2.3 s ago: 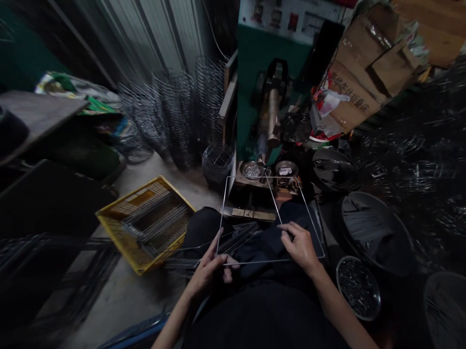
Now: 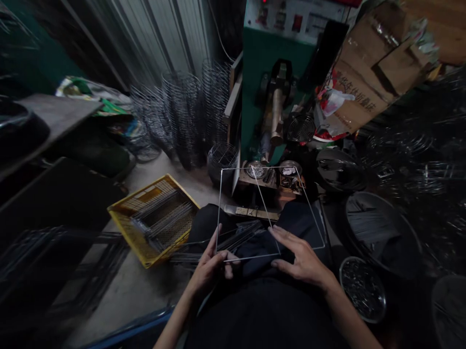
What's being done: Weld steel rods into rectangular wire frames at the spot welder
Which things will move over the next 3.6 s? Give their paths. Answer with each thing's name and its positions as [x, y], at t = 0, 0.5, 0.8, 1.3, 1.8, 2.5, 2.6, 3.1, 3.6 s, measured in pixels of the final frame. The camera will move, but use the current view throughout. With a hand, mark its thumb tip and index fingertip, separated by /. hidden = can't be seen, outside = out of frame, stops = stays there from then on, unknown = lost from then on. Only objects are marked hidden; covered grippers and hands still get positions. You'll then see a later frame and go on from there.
rectangular wire frame: [267, 211] [270, 212] [272, 212] [275, 212] [274, 210] [266, 169] [264, 158] [261, 140] [261, 137]
straight steel rod: [266, 210] [272, 211] [274, 211] [276, 211] [276, 210] [268, 168] [265, 157] [262, 139] [261, 136]
left hand: [227, 250]/[218, 228] [229, 254]/[220, 228] [231, 256]/[220, 229] [233, 255]/[223, 228] [233, 252]/[222, 226] [235, 201]/[227, 183] [234, 188]/[226, 171] [234, 164]/[226, 151] [234, 161]/[226, 149]
right hand: [276, 264]/[271, 230] [279, 262]/[272, 234] [281, 262]/[273, 236] [284, 262]/[276, 236] [285, 258]/[275, 233] [273, 205]/[273, 184] [275, 190]/[274, 171] [275, 164]/[276, 152] [275, 161]/[276, 152]

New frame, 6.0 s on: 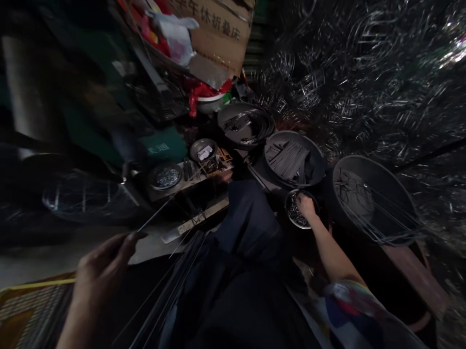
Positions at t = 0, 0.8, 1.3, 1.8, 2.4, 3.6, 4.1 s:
rectangular wire frame: [166, 221] [165, 211] [138, 220] [117, 221] [109, 213] [110, 196] [112, 190]
small steel pin: hidden [250, 194] [147, 206] [129, 204] [120, 196] [120, 188] [122, 183]
left hand: [139, 238]/[143, 236] [166, 203]/[169, 206] [112, 253]/[129, 249] [97, 256]/[116, 250] [91, 248]/[111, 244] [80, 235]/[103, 234] [79, 223]/[100, 224]
right hand: [296, 200]/[295, 198] [246, 193]/[250, 195] [144, 206]/[157, 208] [124, 206]/[142, 207] [114, 199]/[132, 199] [115, 190]/[134, 190] [116, 184]/[139, 185]

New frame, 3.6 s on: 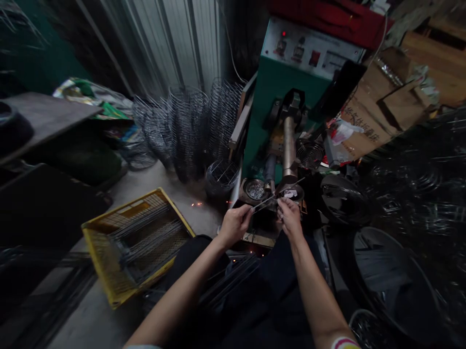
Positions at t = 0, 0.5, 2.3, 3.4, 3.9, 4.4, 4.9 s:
rectangular wire frame: hidden hidden hidden hidden hidden [259, 278] [247, 263]
right hand: [278, 200]/[279, 204] [282, 197]/[283, 203] [242, 282]/[243, 279] unknown

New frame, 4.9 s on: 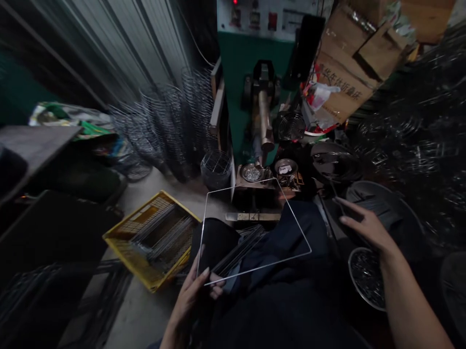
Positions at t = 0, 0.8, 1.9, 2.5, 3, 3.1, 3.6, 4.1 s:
rectangular wire frame: [249, 228] [254, 227] [273, 223] [274, 223] [271, 217] [270, 216] [259, 154] [254, 143]
straight steel rod: [336, 197] [296, 214] [272, 224] [275, 222] [274, 216] [274, 216] [259, 154] [255, 143]
left hand: [210, 271]/[200, 253] [218, 267]/[206, 245] [232, 270]/[219, 246] [235, 272]/[221, 245] [236, 269]/[221, 244] [237, 267]/[222, 242] [231, 182]/[221, 169] [228, 170]/[219, 159]
right hand: [341, 217]/[338, 201] [303, 252]/[294, 223] [283, 282]/[272, 246] [287, 279]/[276, 244] [284, 275]/[275, 239] [283, 271]/[275, 238] [269, 182]/[267, 165] [267, 169]/[262, 162]

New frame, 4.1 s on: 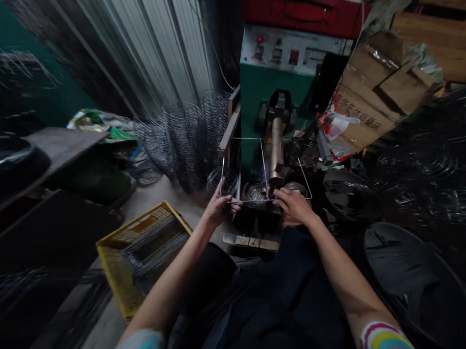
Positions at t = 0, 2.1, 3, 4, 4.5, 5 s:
rectangular wire frame: [264, 170] [276, 243] [277, 233] [263, 211] [262, 207] [259, 210]
small steel pin: hidden hidden [351, 274] [269, 210] [268, 206] [268, 204]
left hand: [232, 198]/[225, 182] [263, 246]/[261, 246] [261, 239]/[259, 245] [242, 231]/[245, 235] [241, 227]/[244, 231] [242, 225]/[244, 227]
right hand: [275, 201]/[270, 191] [392, 335]/[393, 336] [353, 270]/[349, 274] [269, 212]/[268, 216] [268, 209]/[269, 213] [268, 206]/[268, 210]

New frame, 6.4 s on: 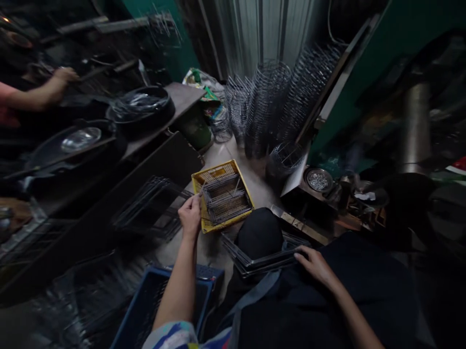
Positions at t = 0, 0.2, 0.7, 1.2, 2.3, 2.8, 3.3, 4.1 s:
rectangular wire frame: [213, 185] [191, 183] hidden hidden hidden hidden hidden hidden
rectangular wire frame: hidden hidden hidden hidden [300, 231] [310, 247] [322, 268] [317, 254]
right hand: [296, 254]/[293, 255] [290, 256]/[288, 257] [299, 252]/[296, 249] outside outside unknown

